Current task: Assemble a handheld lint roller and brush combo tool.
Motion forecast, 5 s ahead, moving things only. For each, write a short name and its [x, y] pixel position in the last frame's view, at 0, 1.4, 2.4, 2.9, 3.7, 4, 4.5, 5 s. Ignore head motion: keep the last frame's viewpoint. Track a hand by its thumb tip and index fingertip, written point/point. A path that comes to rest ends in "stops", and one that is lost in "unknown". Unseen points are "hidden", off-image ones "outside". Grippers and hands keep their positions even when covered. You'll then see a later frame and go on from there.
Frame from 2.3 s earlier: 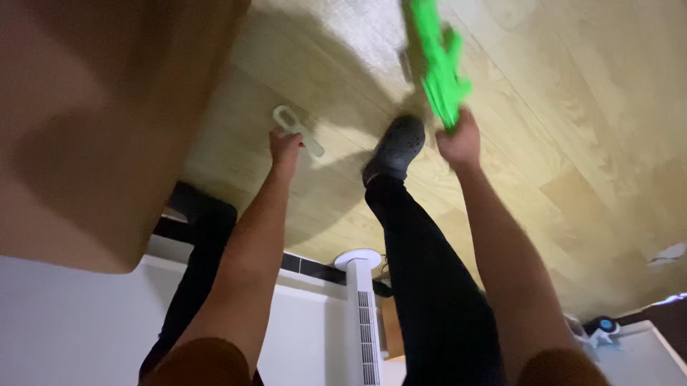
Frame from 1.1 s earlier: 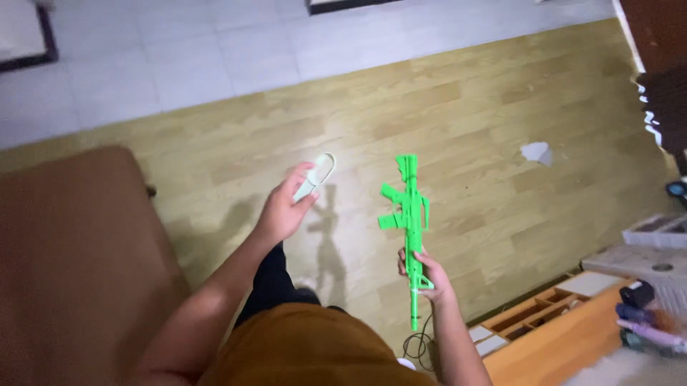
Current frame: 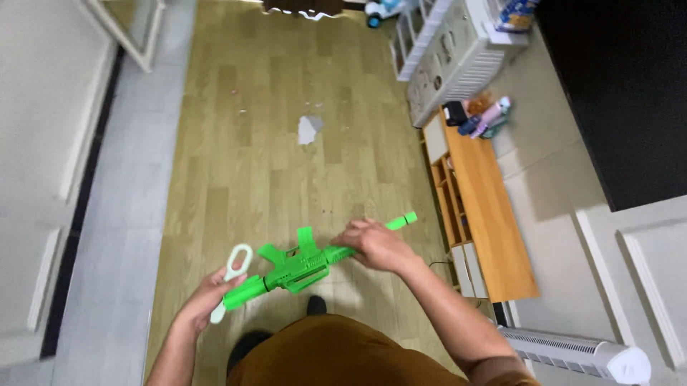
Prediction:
green toy rifle: [306, 265] outside outside outside outside stops
pale green cover with oval opening: [233, 277] outside outside outside outside outside outside outside
left hand: [243, 278]/[248, 267] [356, 8]/[360, 7] outside outside outside outside outside outside
right hand: [352, 258]/[333, 244] outside outside outside outside outside outside outside

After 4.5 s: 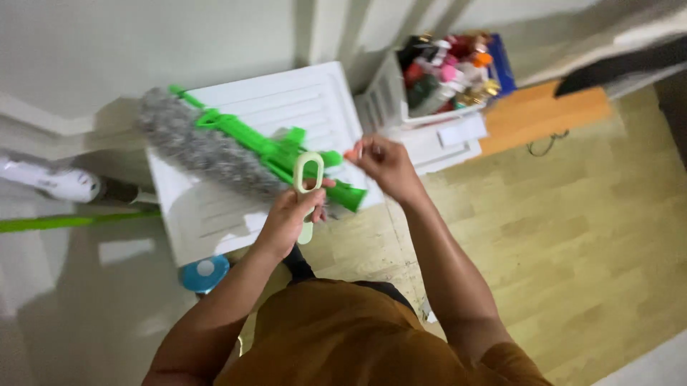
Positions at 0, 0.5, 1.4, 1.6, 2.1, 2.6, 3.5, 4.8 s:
pale green cover with oval opening: [308, 193] [544, 249] outside outside outside outside outside outside
small orange button: [350, 155] [577, 277] outside outside outside outside outside outside
left hand: [319, 193]/[333, 187] [569, 276]/[560, 273] outside outside outside outside outside outside
right hand: [348, 156]/[356, 159] [570, 286]/[565, 276] outside outside outside outside outside outside

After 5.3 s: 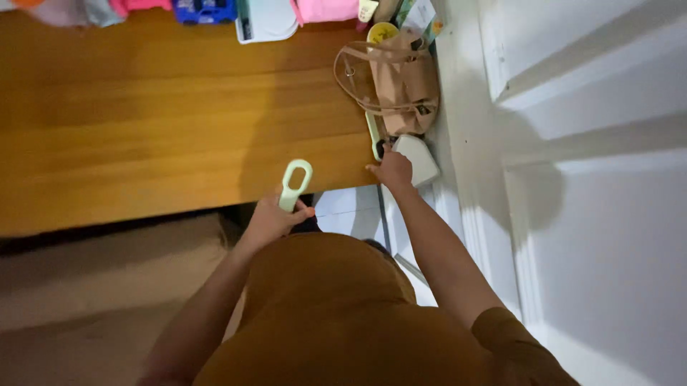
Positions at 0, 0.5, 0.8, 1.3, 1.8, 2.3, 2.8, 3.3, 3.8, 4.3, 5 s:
pale green cover with oval opening: [294, 186] [315, 143] [348, 151] [363, 189] [414, 252] [513, 358] outside outside outside outside outside
small orange button: [311, 211] [316, 166] [325, 177] [346, 204] [394, 273] [502, 367] outside outside outside outside outside
pale green brush with black bristles: [376, 137] [376, 137] [358, 165] [381, 191] [436, 270] [561, 382] outside outside outside outside outside
left hand: [312, 211]/[302, 215] [316, 165]/[317, 161] [336, 161]/[340, 154] [341, 205]/[344, 208] [391, 272]/[391, 273] [500, 366]/[510, 370] outside outside outside outside outside
right hand: [365, 166]/[385, 143] [381, 174]/[392, 169] [365, 180]/[368, 183] [395, 196]/[386, 204] [440, 332]/[447, 315] outside outside outside outside outside outside

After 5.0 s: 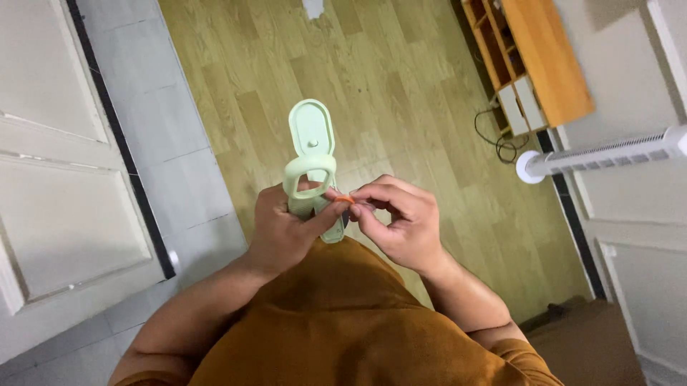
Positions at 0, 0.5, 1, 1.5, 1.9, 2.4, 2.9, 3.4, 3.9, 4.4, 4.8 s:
pale green cover with oval opening: [307, 183] [305, 86] outside outside outside outside outside outside outside outside outside
small orange button: [343, 200] [330, 109] [269, 9] outside outside outside outside outside outside outside outside
pale green brush with black bristles: [317, 153] [307, 76] outside outside outside outside outside outside outside outside outside
left hand: [342, 205]/[341, 197] [323, 109]/[325, 116] [253, 4]/[255, 6] outside outside outside outside outside outside outside outside
right hand: [356, 207]/[354, 197] [342, 117]/[338, 108] [273, 9]/[269, 0] outside outside outside outside outside outside outside outside

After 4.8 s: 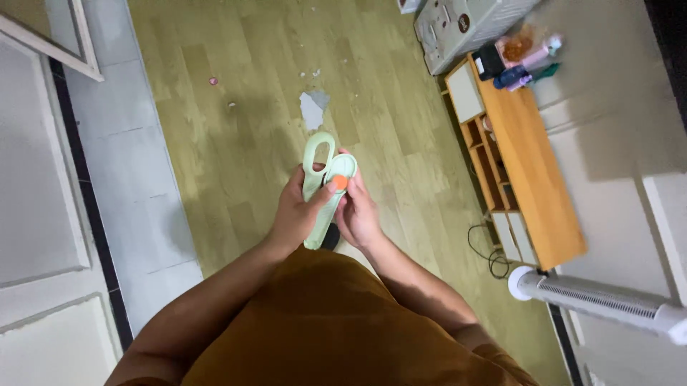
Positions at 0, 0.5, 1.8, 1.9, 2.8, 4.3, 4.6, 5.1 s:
pale green cover with oval opening: [317, 164] [308, 102] outside outside outside outside outside outside
small orange button: [339, 182] [327, 123] outside outside hidden hidden hidden outside
pale green brush with black bristles: [332, 197] [322, 136] outside outside outside outside outside outside
left hand: [332, 185]/[326, 171] [323, 121]/[298, 110] outside outside outside outside outside outside
right hand: [353, 180]/[339, 153] [340, 113]/[325, 98] outside outside outside outside outside outside

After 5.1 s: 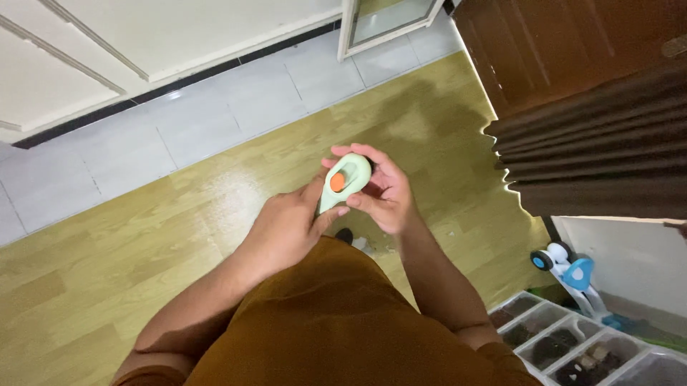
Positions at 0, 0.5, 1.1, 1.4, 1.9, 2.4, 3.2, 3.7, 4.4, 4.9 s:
pale green cover with oval opening: [341, 183] [258, 166] [240, 128] [264, 97] [207, 109] [66, 166] outside outside outside outside
small orange button: [337, 182] [257, 169] [243, 129] [269, 96] [208, 111] [67, 168] outside outside outside outside
pale green brush with black bristles: [350, 180] [267, 162] [253, 121] [276, 88] [217, 99] [70, 151] outside outside outside outside
left hand: [342, 211]/[331, 174] [253, 193]/[235, 142] [236, 151]/[219, 104] [261, 116]/[241, 64] [215, 132]/[175, 89] [62, 185]/[36, 163] outside outside outside outside
right hand: [348, 199]/[351, 145] [270, 170]/[267, 136] [262, 129]/[247, 102] [282, 94]/[264, 76] [222, 111]/[186, 89] [82, 160]/[53, 152] outside outside outside outside

